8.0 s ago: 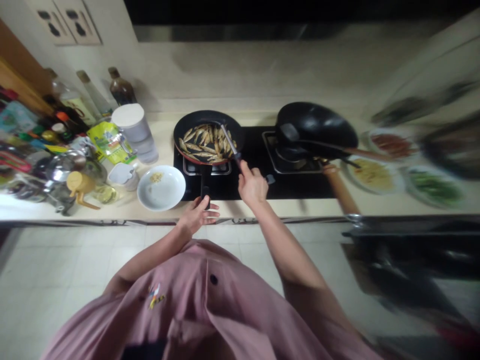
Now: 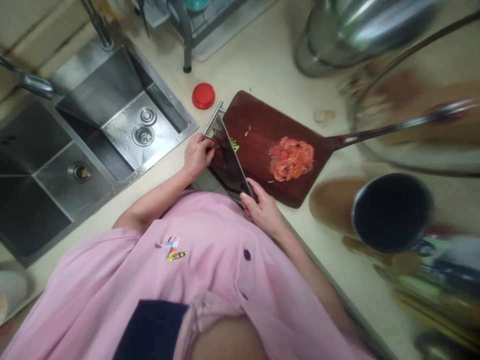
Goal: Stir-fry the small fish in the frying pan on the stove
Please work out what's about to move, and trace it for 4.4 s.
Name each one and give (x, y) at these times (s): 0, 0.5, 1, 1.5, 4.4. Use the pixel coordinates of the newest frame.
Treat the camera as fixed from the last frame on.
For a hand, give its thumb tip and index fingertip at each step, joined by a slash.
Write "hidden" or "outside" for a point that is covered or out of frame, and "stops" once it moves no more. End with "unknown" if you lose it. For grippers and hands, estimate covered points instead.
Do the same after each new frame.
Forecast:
steel cleaver: (231, 160) (229, 159) (264, 152) (256, 166) (256, 171)
left hand: (213, 149)/(213, 149) (212, 149)/(213, 150) (241, 156)/(237, 139) (237, 151)/(234, 145) (233, 152)/(230, 148)
right hand: (241, 194)/(242, 179) (239, 191)/(237, 177) (266, 194)/(266, 179) (261, 202)/(260, 186) (261, 208)/(259, 193)

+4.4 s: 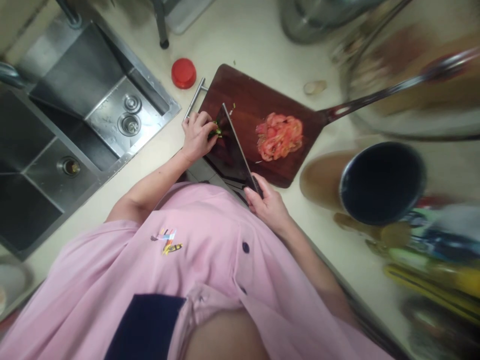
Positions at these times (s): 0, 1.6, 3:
steel cleaver: (235, 150) hidden (225, 143)
left hand: (218, 135)/(215, 131) (210, 125)/(206, 121) (212, 125)/(209, 127)

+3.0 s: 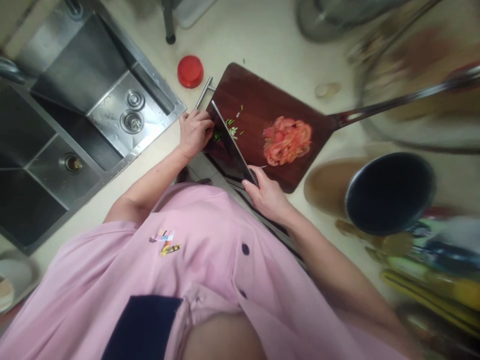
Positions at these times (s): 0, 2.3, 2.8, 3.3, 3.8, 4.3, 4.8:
steel cleaver: (230, 146) (244, 141) (243, 142) (242, 143) (241, 144) (253, 141) (269, 136)
left hand: (218, 126)/(215, 127) (220, 115)/(223, 116) (230, 114)/(232, 117) (230, 139)/(230, 119) (231, 135)/(227, 129) (230, 133)/(228, 126) (224, 126)/(222, 119)
right hand: (242, 182)/(241, 169) (248, 180)/(252, 167) unknown

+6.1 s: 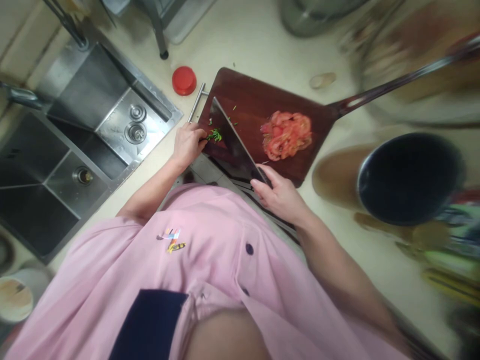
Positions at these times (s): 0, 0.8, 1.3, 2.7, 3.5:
steel cleaver: (234, 143) (234, 146) (255, 134) (252, 130) (260, 101)
left hand: (206, 141)/(205, 140) (209, 135)/(210, 136) (220, 118)/(221, 108) (227, 107)/(232, 102) (221, 113)/(228, 110)
right hand: (250, 183)/(247, 171) (248, 182)/(244, 174) (272, 183)/(274, 167) (253, 174)/(259, 159) (256, 143)/(261, 132)

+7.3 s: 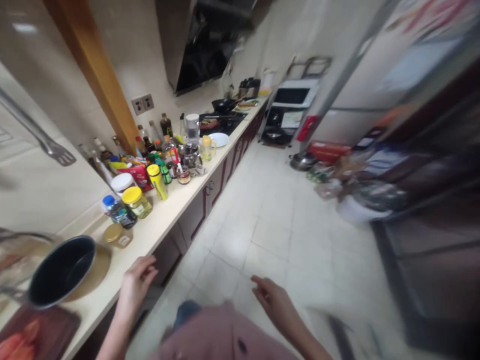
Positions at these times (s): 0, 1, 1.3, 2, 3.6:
black long-handled spatula: hidden (230, 119) (230, 119) (225, 116) (233, 100)
left hand: (152, 270)/(153, 263) (243, 157)/(245, 157) (254, 141)/(253, 144) (239, 122)/(240, 125) (241, 123)/(241, 124)

